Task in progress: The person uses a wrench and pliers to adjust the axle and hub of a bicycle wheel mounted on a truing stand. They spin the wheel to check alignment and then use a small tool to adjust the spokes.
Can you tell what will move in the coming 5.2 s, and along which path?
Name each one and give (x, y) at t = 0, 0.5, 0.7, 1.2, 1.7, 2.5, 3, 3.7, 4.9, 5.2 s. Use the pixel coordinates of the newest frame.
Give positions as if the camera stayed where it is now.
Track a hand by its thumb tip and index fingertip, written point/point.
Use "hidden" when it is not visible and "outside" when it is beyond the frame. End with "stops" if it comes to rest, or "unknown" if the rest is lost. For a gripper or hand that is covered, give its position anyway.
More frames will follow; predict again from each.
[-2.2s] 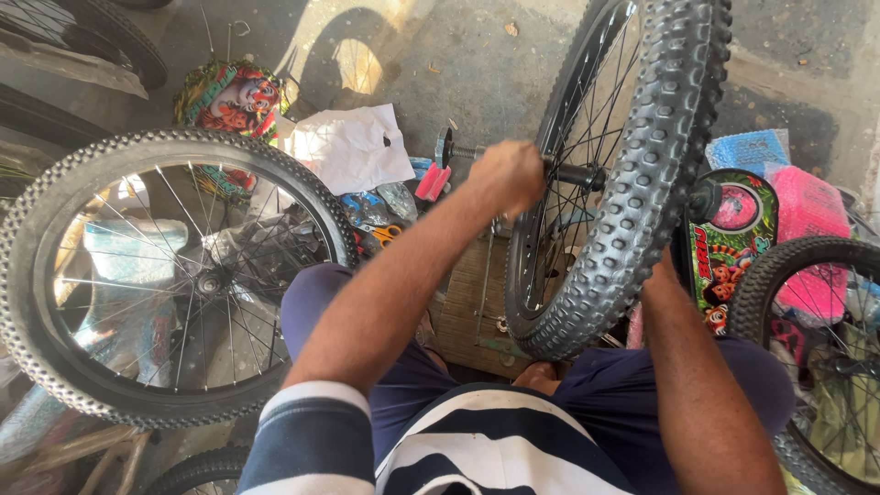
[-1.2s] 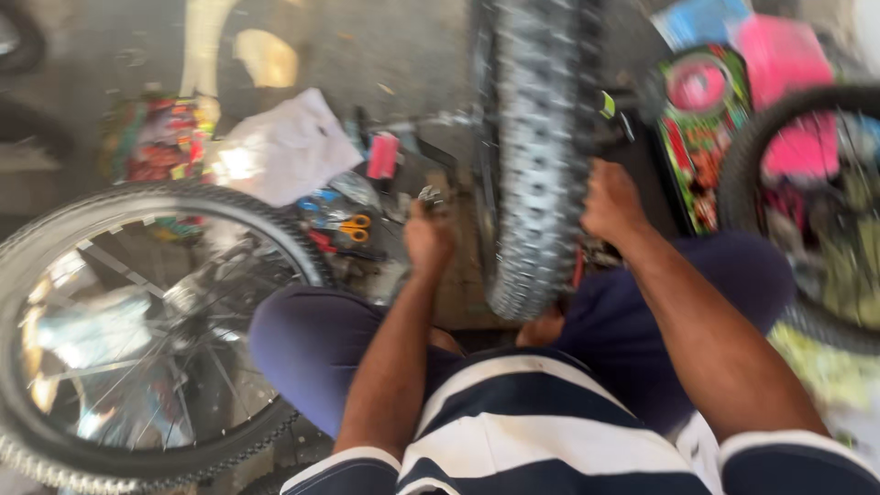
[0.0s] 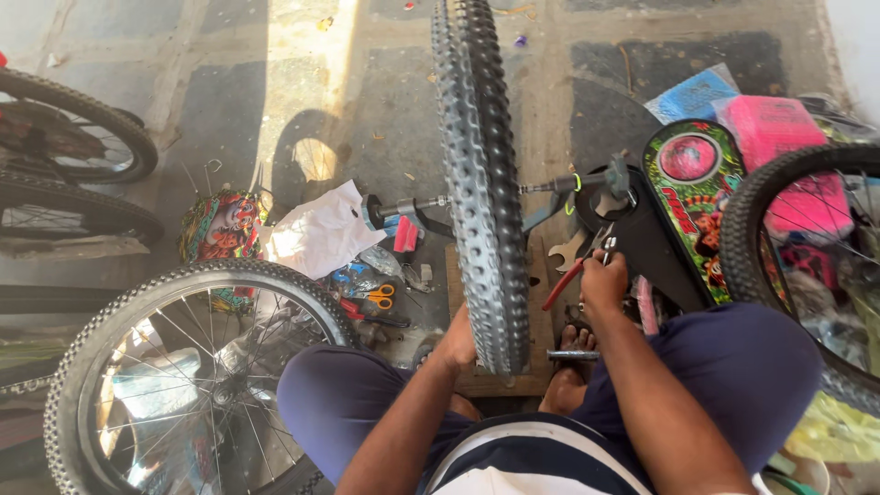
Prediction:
red-handled pliers: (580, 264) (656, 340) (557, 469) (299, 424) (326, 440) (338, 459) (340, 470) hidden (334, 472) (364, 438)
silver open-ended wrench: (609, 250) (771, 386) outside hidden hidden (543, 174) (557, 165) hidden hidden hidden
left hand: (511, 309)/(522, 297) (459, 310)/(460, 292) (485, 486)/(490, 411) (328, 445)/(329, 406) (357, 463)/(330, 461) (370, 470)/(333, 481) (416, 270)/(395, 237) (441, 207)/(430, 182) (375, 492)/(332, 473) (387, 441)/(373, 417)
right hand: (591, 260)/(596, 256) (697, 397)/(701, 404) outside (568, 205)/(565, 189) (554, 223)/(546, 181) (530, 220)/(535, 187) (540, 212)/(540, 176) (560, 202)/(555, 182) (563, 202)/(560, 188) (550, 204)/(547, 190)

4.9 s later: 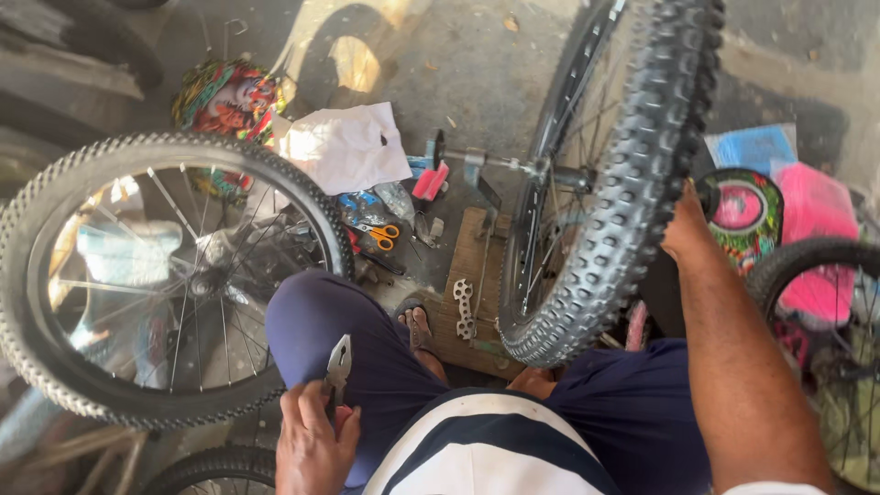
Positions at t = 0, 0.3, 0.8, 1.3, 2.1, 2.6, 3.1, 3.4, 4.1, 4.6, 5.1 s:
red-handled pliers: (334, 385) (390, 363) (456, 363) (511, 253) (524, 227) (522, 231) (523, 229) (514, 230) (517, 228) (519, 230) (526, 227)
silver open-ended wrench: hidden hidden hidden hidden hidden hidden (663, 206) (595, 245) (596, 199) hidden hidden
left hand: (361, 417)/(322, 385) (403, 373)/(387, 344) (462, 372)/(470, 366) (504, 318)/(514, 292) (531, 278)/(536, 239) (534, 273)/(515, 215) (526, 270)/(522, 209) (511, 266)/(513, 206) (512, 268)/(510, 206) (518, 270)/(514, 205) (527, 265)/(520, 228)
right hand: (635, 201)/(637, 186) (629, 197)/(628, 183) (634, 195)/(630, 180) (647, 192)/(636, 183) (642, 194)/(632, 185) (640, 198)/(643, 182) (647, 209)/(648, 199) (588, 248)/(590, 256) (579, 213)/(586, 198) (582, 210)/(599, 187) (585, 223)/(591, 212)

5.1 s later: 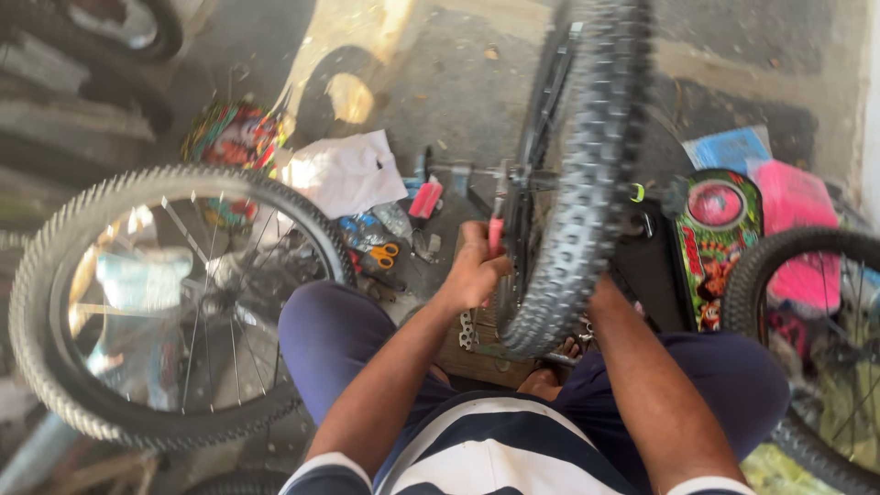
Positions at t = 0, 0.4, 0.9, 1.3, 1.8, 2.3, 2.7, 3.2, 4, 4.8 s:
left hand: (503, 264)/(493, 230) (511, 273)/(507, 234) (514, 270)/(509, 242) (519, 265)/(504, 203) (508, 262)/(497, 202) (508, 264)/(507, 236) (507, 264)/(502, 248) (507, 265)/(503, 248) (512, 266)/(501, 203) (513, 262)/(490, 205)
right hand: (556, 220)/(560, 210) (570, 215)/(567, 218) (574, 212)/(571, 220) (567, 224)/(564, 230) (576, 226)/(573, 230) (575, 225)/(573, 227) (577, 225)/(574, 226) (581, 225)/(577, 224) (581, 228)/(577, 224) (590, 225)/(585, 218)

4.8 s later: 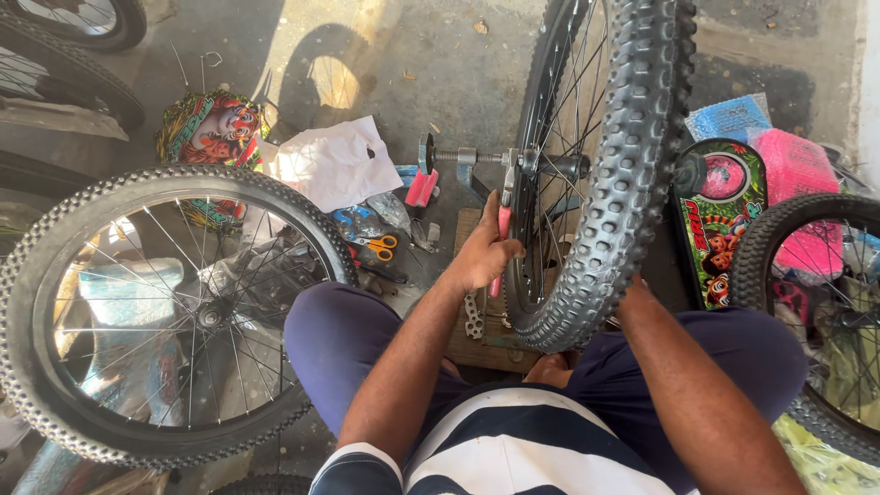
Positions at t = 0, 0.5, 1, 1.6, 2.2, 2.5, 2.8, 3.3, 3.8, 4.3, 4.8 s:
red-handled pliers: (505, 217) (506, 217) (507, 217) (489, 224) (486, 223) (490, 222) (492, 212) (509, 219) stops
silver open-ended wrench: hidden hidden hidden (573, 195) (570, 198) (582, 196) (587, 196) (594, 195) hidden hidden hidden
left hand: (518, 249)/(491, 189) (521, 250)/(492, 194) (520, 246)/(515, 190) (497, 244)/(510, 192) (502, 243)/(507, 191) (492, 248)/(508, 192) (507, 246)/(506, 189) (521, 253)/(516, 191) stops
right hand: (596, 207)/(590, 199) (588, 209)/(583, 199) (574, 214)/(568, 201) (568, 217)/(586, 178) (567, 210)/(575, 181) (565, 220)/(588, 183) (558, 223)/(562, 209) (585, 224)/(582, 216) (621, 192)/(614, 190) (581, 214)/(574, 214) (618, 113)/(609, 120)

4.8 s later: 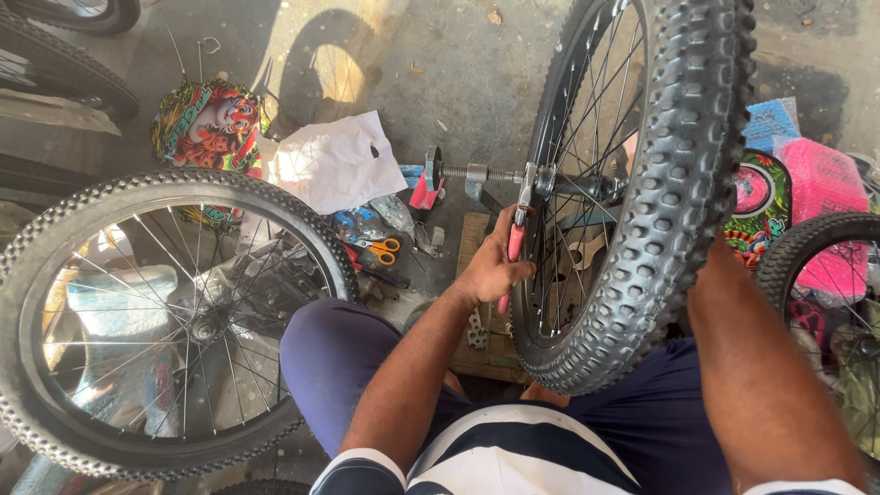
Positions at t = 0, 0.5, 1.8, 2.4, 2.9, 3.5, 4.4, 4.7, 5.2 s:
black bicycle wheel with knobby tire: (630, 187) (620, 206) (601, 202) stops
red-handled pliers: (517, 234) (507, 236) (487, 301) (508, 273) (447, 333) (503, 263) (515, 229) (496, 227) (489, 235)
silver open-ended wrench: hidden hidden hidden hidden hidden (623, 407) (641, 362) (613, 279) (659, 229)
left hand: (528, 271)/(528, 205) (520, 268)/(505, 203) (525, 314)/(513, 285) (539, 298)/(530, 264) (471, 338)/(459, 314) (517, 296)/(502, 282) (523, 258)/(503, 234) (509, 253)/(508, 225) (507, 245)/(512, 209)
right hand: (638, 125)/(628, 132) (674, 105)/(664, 109) (598, 187)/(594, 180) (604, 186)/(597, 179) (599, 201)/(600, 169) (625, 349)/(609, 355) (649, 378)/(637, 351) (614, 308)/(609, 287) (661, 237)/(668, 226)

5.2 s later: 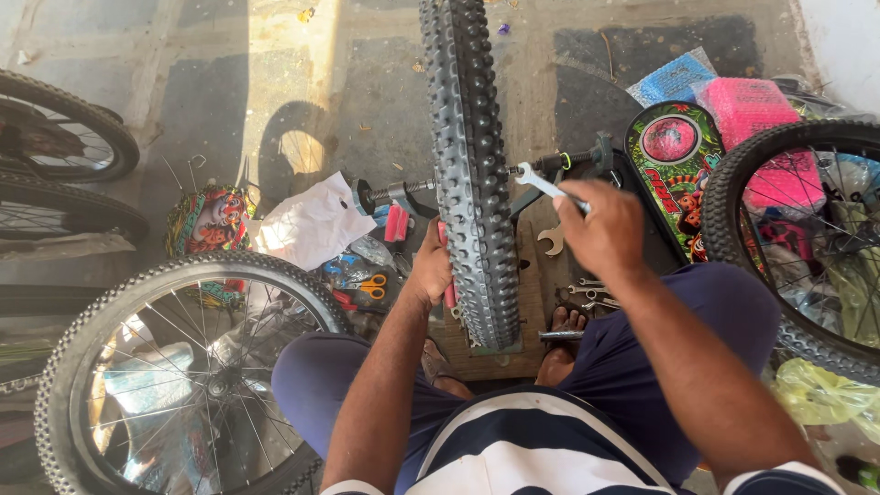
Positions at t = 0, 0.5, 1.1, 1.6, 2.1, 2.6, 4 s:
red-handled pliers: (444, 245) (447, 234) (452, 234) (455, 235) (454, 235) (453, 241) (402, 330)
silver open-ended wrench: (553, 190) (526, 165) hidden hidden hidden hidden (517, 157)
left hand: (460, 247)/(458, 218) (462, 253)/(455, 219) (470, 251)/(452, 218) (468, 253)/(449, 222) (470, 251)/(450, 223) (470, 256)/(448, 226) (409, 309)/(413, 307)
right hand: (555, 195)/(560, 185) (526, 167)/(529, 167) (519, 206)/(520, 195) (521, 203)/(524, 196) (513, 218)/(512, 213) (520, 215)/(520, 210) (505, 166)/(498, 165)

